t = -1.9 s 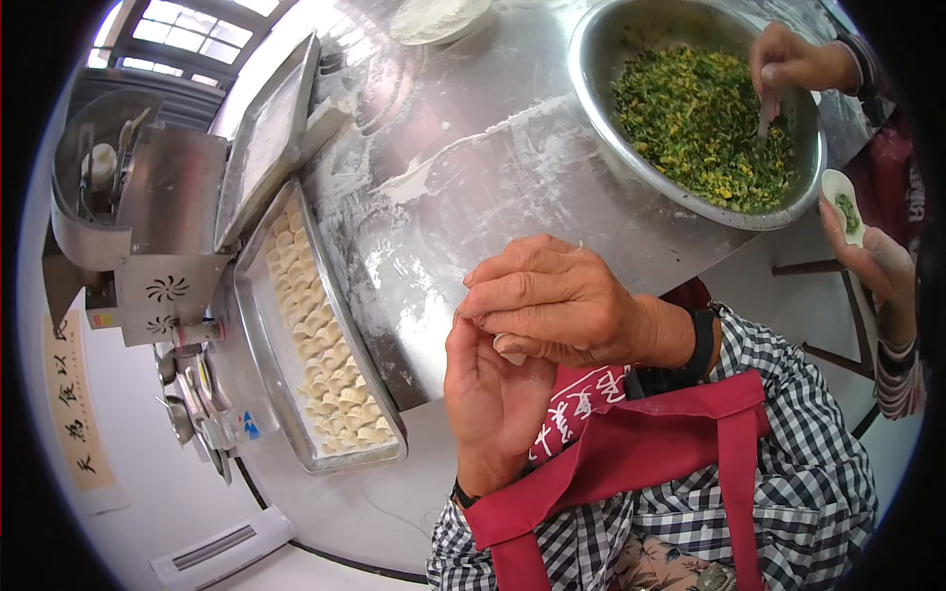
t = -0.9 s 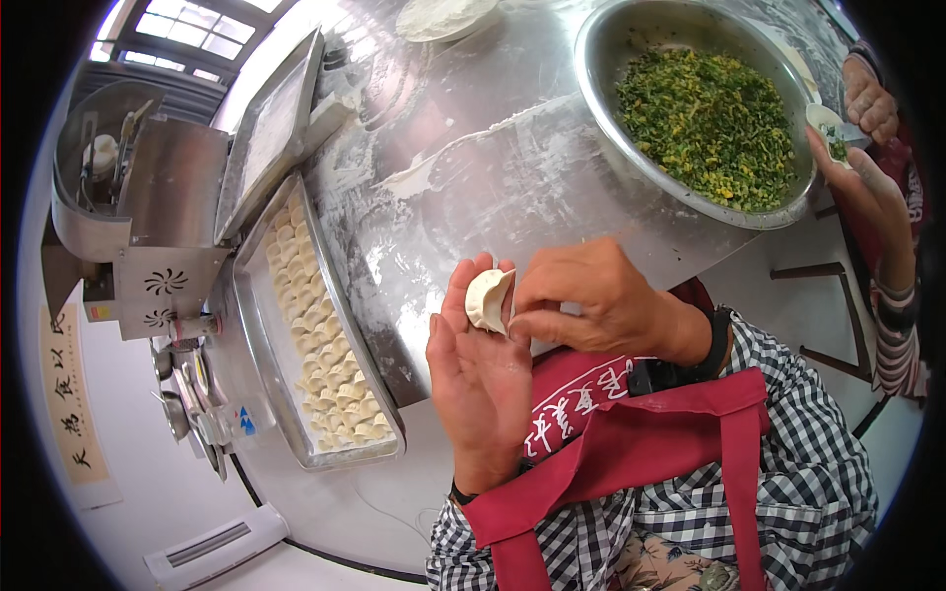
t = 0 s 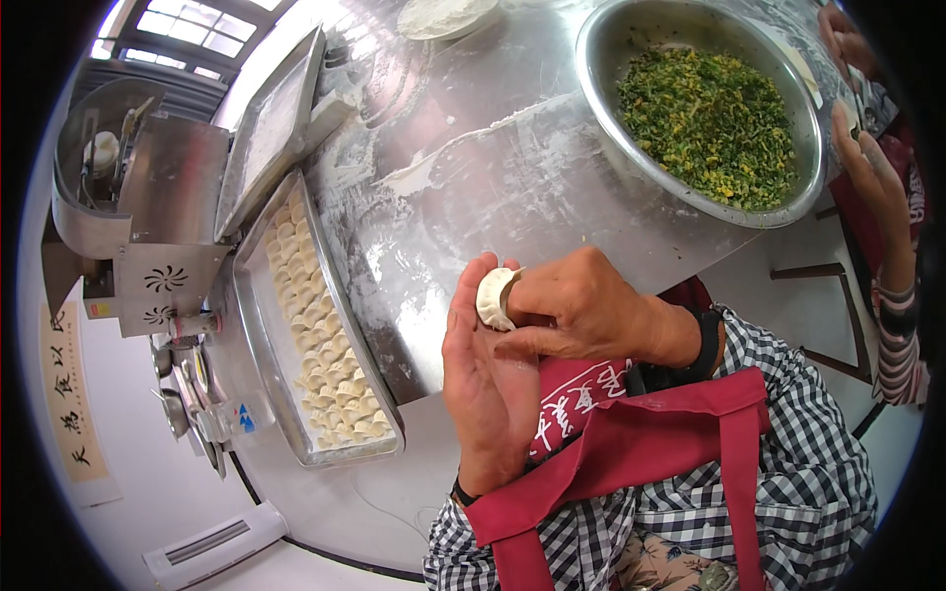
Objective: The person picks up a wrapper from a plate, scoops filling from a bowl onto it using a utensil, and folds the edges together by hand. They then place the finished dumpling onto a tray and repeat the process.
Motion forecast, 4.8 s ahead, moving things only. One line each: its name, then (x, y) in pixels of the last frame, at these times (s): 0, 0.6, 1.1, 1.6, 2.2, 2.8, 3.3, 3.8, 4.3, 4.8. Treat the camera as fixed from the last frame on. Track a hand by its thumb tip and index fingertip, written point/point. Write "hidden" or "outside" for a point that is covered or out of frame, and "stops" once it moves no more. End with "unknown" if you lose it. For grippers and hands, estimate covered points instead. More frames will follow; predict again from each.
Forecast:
pleated dumpling: (495, 297) (499, 300) (497, 301) (499, 300) (316, 386) (289, 364) (309, 361) (303, 361) stops
left hand: (449, 313)/(490, 261) (455, 310)/(493, 263) (454, 308)/(491, 263) (464, 307)/(482, 267) (305, 396)/(305, 372) (287, 373)/(286, 357) (301, 371)/(302, 354) (303, 385)/(294, 373) (303, 390)/(297, 381) (290, 368)/(288, 350)
right hand: (504, 338)/(527, 319) (511, 340)/(530, 321) (508, 346)/(534, 324) (509, 340)/(524, 320) (501, 318)/(509, 311) (516, 284)/(519, 278) (517, 282)/(518, 278) unknown

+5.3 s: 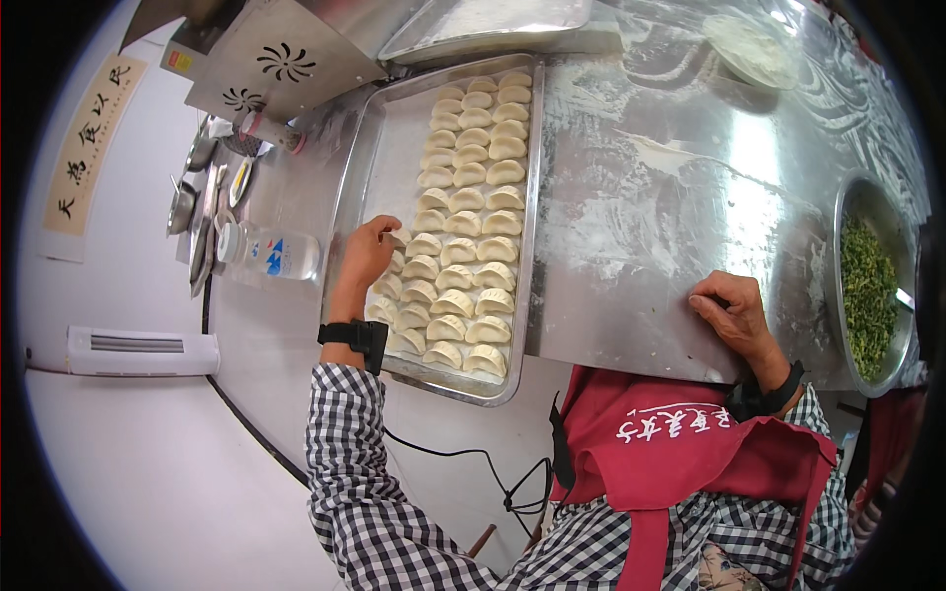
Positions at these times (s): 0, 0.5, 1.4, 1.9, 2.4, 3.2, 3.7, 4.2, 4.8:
pleated dumpling: (398, 238) (395, 239) (474, 179) stops
metal tray of dumplings: (442, 220) (442, 220) (436, 205) (522, 207) (550, 206) (547, 205) (557, 207) (569, 208) (569, 208)
left hand: (385, 240)/(393, 224) (386, 240)/(392, 224) (524, 214)/(508, 207) (545, 307)/(544, 299) (450, 331)/(467, 316) (458, 299)/(458, 297) (445, 251)/(445, 237) (450, 243)/(451, 231) (465, 267)/(461, 268)

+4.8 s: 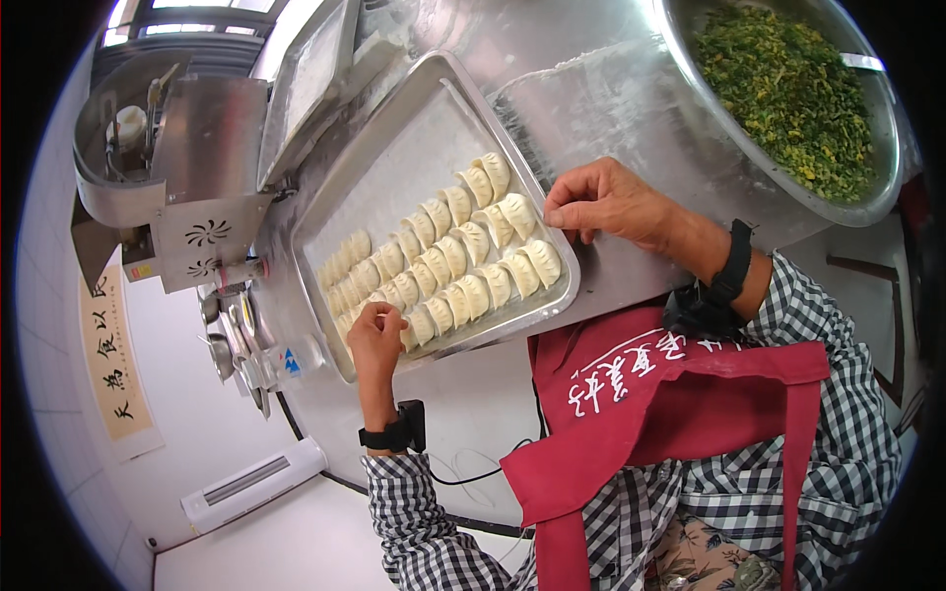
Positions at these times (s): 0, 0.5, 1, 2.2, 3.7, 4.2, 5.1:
left hand: (393, 312)/(394, 312) (406, 322)/(400, 312) (409, 309)/(402, 308) (389, 278)/(387, 284) (399, 292)/(388, 281) (396, 296)/(387, 281) (400, 303)/(392, 291)

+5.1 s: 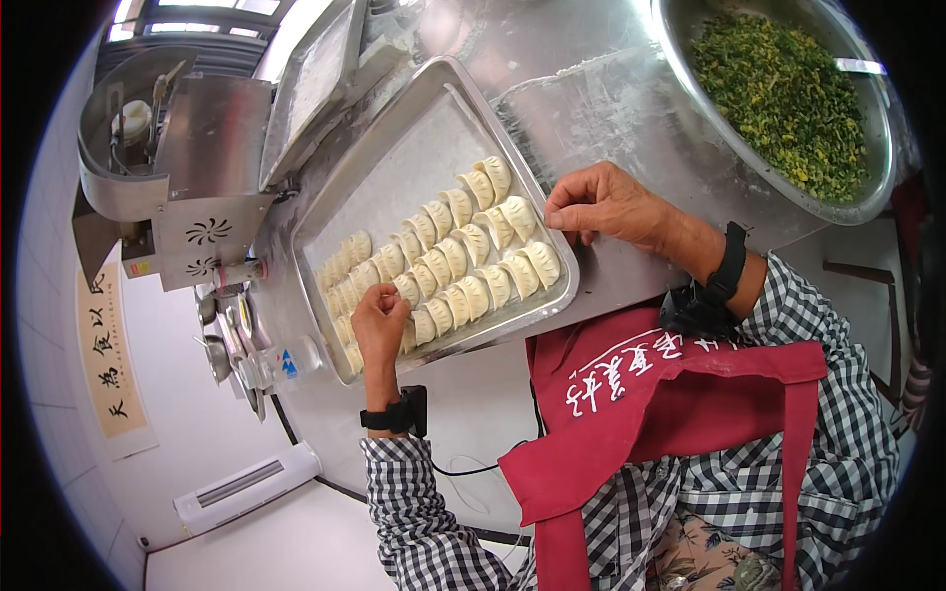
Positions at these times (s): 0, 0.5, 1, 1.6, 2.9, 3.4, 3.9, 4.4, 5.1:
left hand: (401, 304)/(394, 292) (429, 332)/(421, 322) (446, 278)/(434, 262) (468, 238)/(446, 222) (366, 325)/(355, 312) (346, 382)/(330, 378) (350, 377)/(339, 372) (354, 378)/(343, 369) (362, 392)/(350, 385)
right hand: (553, 223)/(547, 225) (553, 222)/(549, 224) (551, 227)/(549, 231) (549, 230)/(549, 234) (551, 224)/(551, 230) (562, 219)/(561, 223) (565, 217)/(564, 219) (569, 226)/(564, 226) (572, 198)/(567, 197)

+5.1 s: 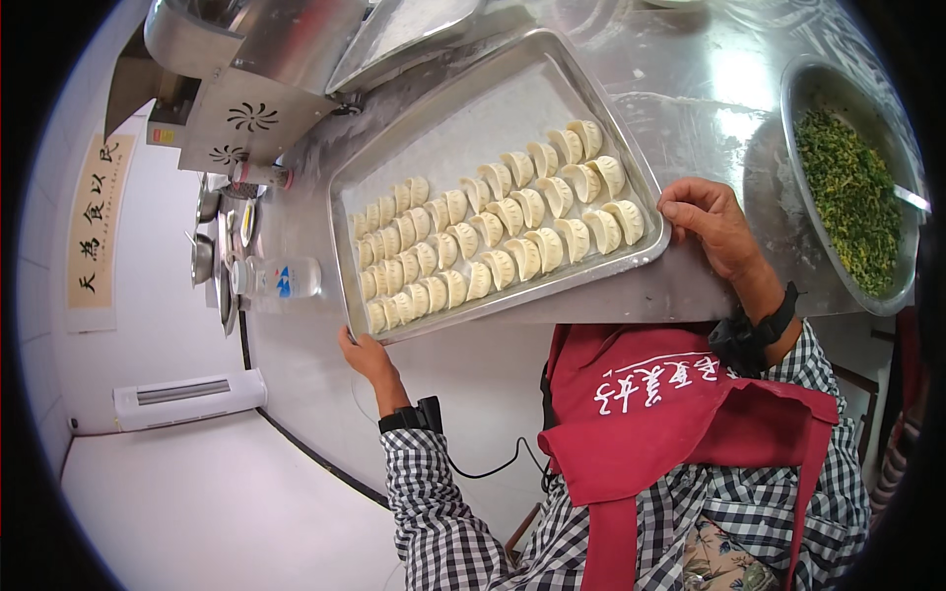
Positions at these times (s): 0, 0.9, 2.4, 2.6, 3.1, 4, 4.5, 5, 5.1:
metal tray of dumplings: (482, 195) (483, 198) (489, 196) (491, 198) (497, 185) (468, 201) (485, 179) (492, 165) (515, 152)
left hand: (359, 334)/(347, 323) (365, 346)/(349, 334) (428, 305)/(424, 303) (426, 309)/(423, 307) (369, 313)/(353, 303) (418, 374)/(411, 361) (534, 352)/(548, 342) (541, 323)/(559, 318) (552, 325)/(568, 317)

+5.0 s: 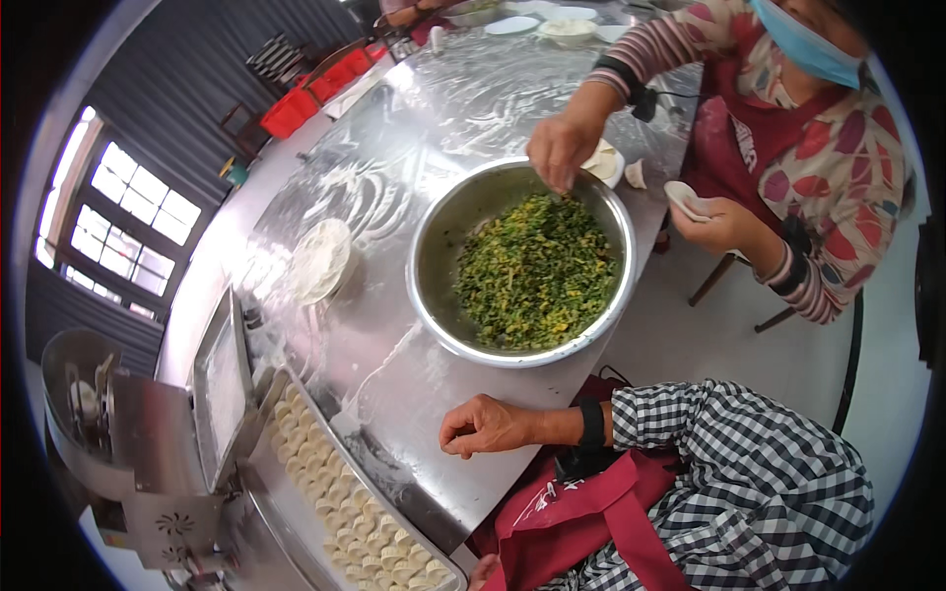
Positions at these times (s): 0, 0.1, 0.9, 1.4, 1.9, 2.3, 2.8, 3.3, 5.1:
metal tray of dumplings: (328, 502) (329, 490) (340, 458) stops
round dumpling wrapper: (599, 160) (599, 160) (599, 160) (599, 160) (599, 160) (599, 160) (599, 160) (597, 139) (636, 349)
left hand: (464, 558)/(475, 543) (467, 557)/(476, 541) (491, 477)/(499, 463) (479, 442)/(484, 433) (467, 432)/(470, 424) (468, 434)/(471, 427) (466, 437)/(469, 431) (465, 436)/(468, 430) (492, 438)/(500, 427)
right hand: (448, 449)/(448, 451) (454, 442)/(454, 444) (573, 381)/(568, 381) (616, 315)/(611, 317) (618, 291)/(612, 287) (617, 232)/(613, 220) (605, 181)/(605, 168) (635, 217)/(622, 213) (630, 340)/(620, 335)

